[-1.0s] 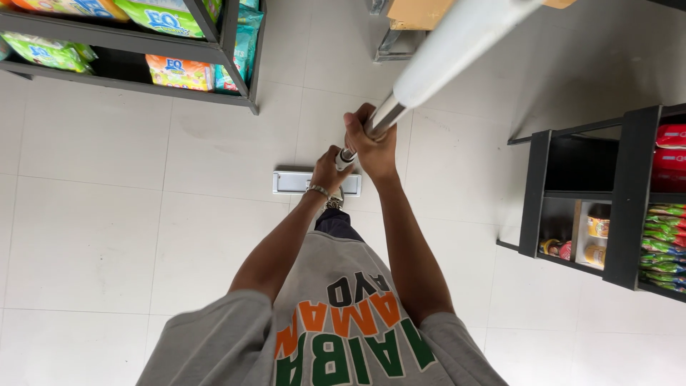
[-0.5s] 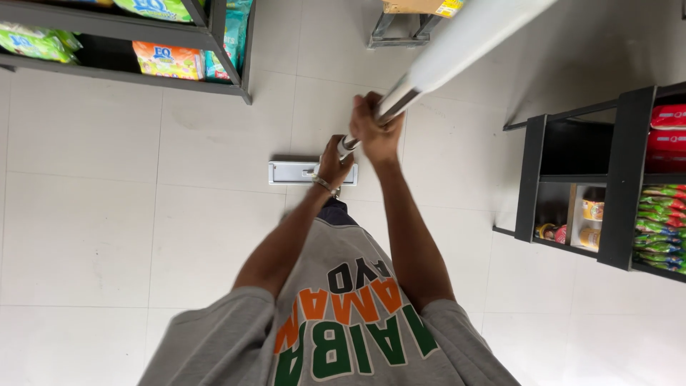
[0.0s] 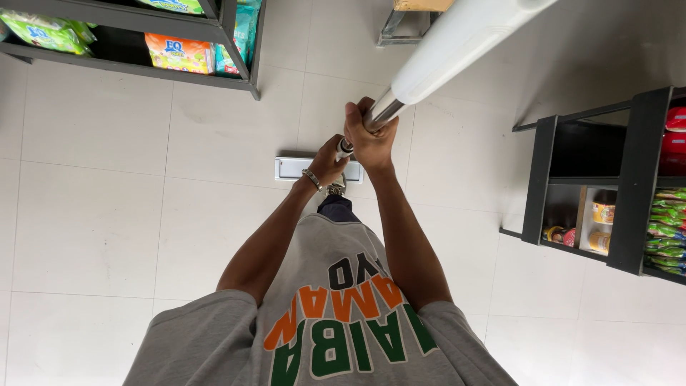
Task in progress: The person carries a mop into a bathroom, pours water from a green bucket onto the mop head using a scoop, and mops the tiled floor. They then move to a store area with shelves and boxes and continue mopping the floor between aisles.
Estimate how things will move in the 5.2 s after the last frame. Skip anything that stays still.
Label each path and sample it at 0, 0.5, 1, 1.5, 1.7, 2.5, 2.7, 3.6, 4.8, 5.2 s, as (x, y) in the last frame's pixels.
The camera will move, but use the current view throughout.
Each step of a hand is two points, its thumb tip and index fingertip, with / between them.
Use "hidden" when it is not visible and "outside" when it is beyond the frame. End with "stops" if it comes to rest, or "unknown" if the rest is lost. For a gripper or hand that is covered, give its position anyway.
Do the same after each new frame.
flat mop with metal handle: (346, 146) (349, 167) (371, 290) outside (355, 373) (331, 147) (343, 142) outside outside outside
left hand: (348, 156)/(348, 145) (363, 166)/(359, 152) (371, 256)/(373, 241) (362, 350)/(369, 344) (357, 367)/(350, 343) (352, 210)/(335, 189) (369, 209)/(348, 188) (337, 7)/outside outside outside
right hand: (348, 107)/(358, 124) (349, 130)/(357, 146) (392, 369)/(402, 336) outside outside (330, 271)/(339, 262) (358, 255)/(362, 251) (329, 5)/(321, 15) outside outside

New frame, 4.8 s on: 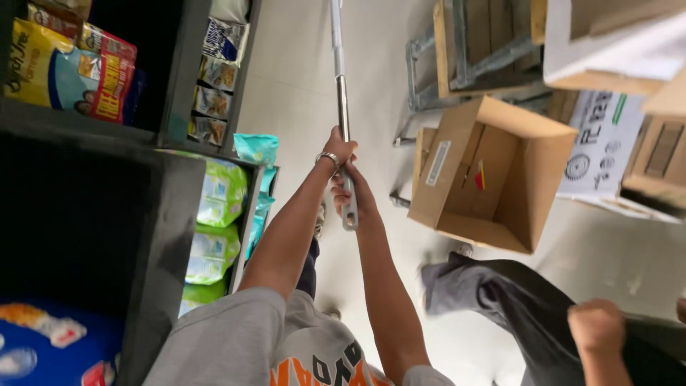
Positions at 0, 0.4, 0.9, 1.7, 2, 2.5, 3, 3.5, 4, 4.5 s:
flat mop with metal handle: (340, 78) (345, 92) (347, 190) (333, 293) (330, 221) (285, 306) outside outside outside outside
left hand: (354, 144)/(341, 128) (366, 170)/(341, 144) (376, 267)/(348, 235) (356, 363)/(332, 327) (346, 274)/(329, 245) (298, 368)/(301, 339) outside outside outside outside
right hand: (348, 163)/(342, 171) (367, 193)/(355, 199) (378, 300)/(370, 310) outside (334, 326)/(333, 323) (295, 367)/(289, 381) outside outside outside outside

